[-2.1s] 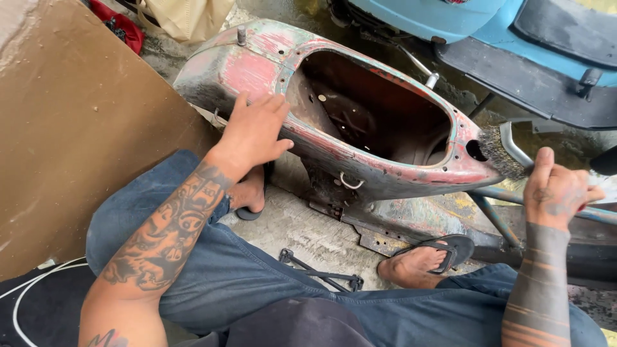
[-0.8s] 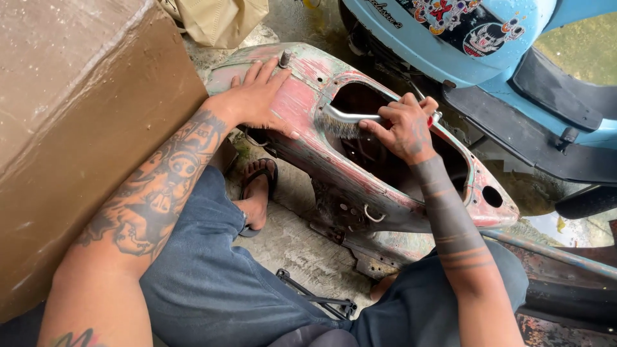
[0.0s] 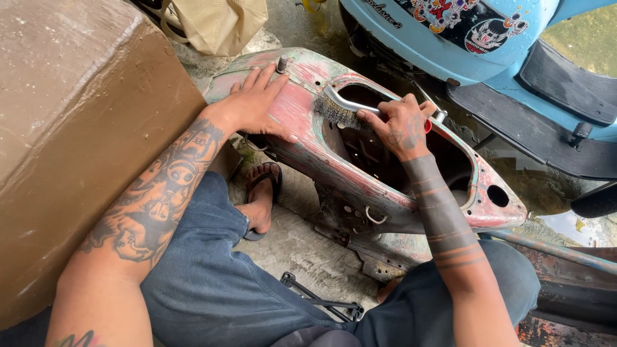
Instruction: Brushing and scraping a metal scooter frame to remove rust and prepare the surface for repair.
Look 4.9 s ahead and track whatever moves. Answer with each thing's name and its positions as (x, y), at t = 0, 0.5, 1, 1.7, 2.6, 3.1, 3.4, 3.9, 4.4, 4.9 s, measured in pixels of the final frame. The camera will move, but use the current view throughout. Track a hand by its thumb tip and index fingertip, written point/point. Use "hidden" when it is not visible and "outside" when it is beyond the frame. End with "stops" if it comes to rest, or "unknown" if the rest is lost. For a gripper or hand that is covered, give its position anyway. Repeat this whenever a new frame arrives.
wire brush with red handle: (364, 111) (356, 118) (379, 96) (392, 85) (388, 88) (391, 86) (392, 86) (394, 79) (355, 105) (359, 99)
left hand: (293, 141)/(285, 73) (295, 141)/(285, 73) (299, 138)/(286, 73) (318, 135)/(314, 112) (321, 126)/(313, 135) (315, 121)/(316, 129) (310, 129)/(309, 129) (295, 122)/(290, 99) (284, 108)/(267, 73) (275, 101)/(268, 74)
right hand: (358, 115)/(382, 128) (353, 122)/(378, 132) (381, 102)/(396, 122) (398, 101)/(397, 106) (394, 102)/(397, 106) (397, 100)/(399, 105) (396, 99)/(399, 104) (398, 96)/(399, 101) (363, 114)/(368, 120) (366, 111)/(368, 110)

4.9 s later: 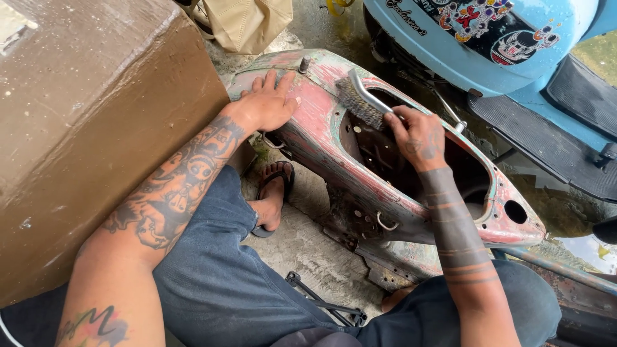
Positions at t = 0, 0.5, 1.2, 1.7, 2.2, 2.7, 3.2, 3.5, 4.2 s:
wire brush with red handle: (378, 105) (398, 95) (324, 77) (339, 84) (351, 81) (383, 66) (335, 64) (370, 66) (545, 161)
left hand: (294, 102)/(290, 76) (295, 95)/(293, 70) (304, 91)/(272, 74) (307, 94)/(273, 74) (314, 100)/(274, 72) (311, 103)/(274, 72) (312, 103)/(275, 72) (312, 102)/(274, 72) (308, 104)/(269, 68)
right hand: (384, 118)/(386, 117) (400, 108)/(404, 99) (345, 88)/(337, 81) (359, 92)/(352, 89) (368, 93)/(360, 84) (393, 86)/(390, 69) (356, 81)/(341, 63) (394, 86)/(377, 67) (548, 184)/(552, 153)

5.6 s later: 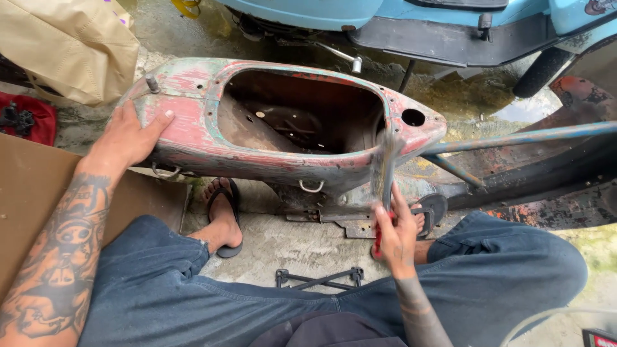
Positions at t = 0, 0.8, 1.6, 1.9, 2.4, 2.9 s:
wire brush with red handle: (384, 191) (387, 146) (356, 191) (342, 184) (345, 192) (358, 205)
right hand: (379, 205)/(397, 179) (380, 175)/(397, 150) (349, 217)/(363, 195) (341, 205)/(346, 191) (353, 211)/(348, 198) (372, 230)/(359, 207)

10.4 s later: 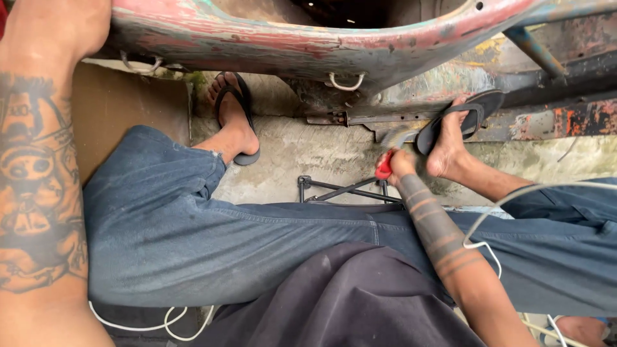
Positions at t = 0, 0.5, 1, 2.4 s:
wire brush with red handle: (392, 149) (296, 165) (333, 163) (345, 167)
right hand: (397, 152)/(390, 149) (294, 160)/(296, 170) (335, 167)/(335, 175) (345, 168)/(349, 177)

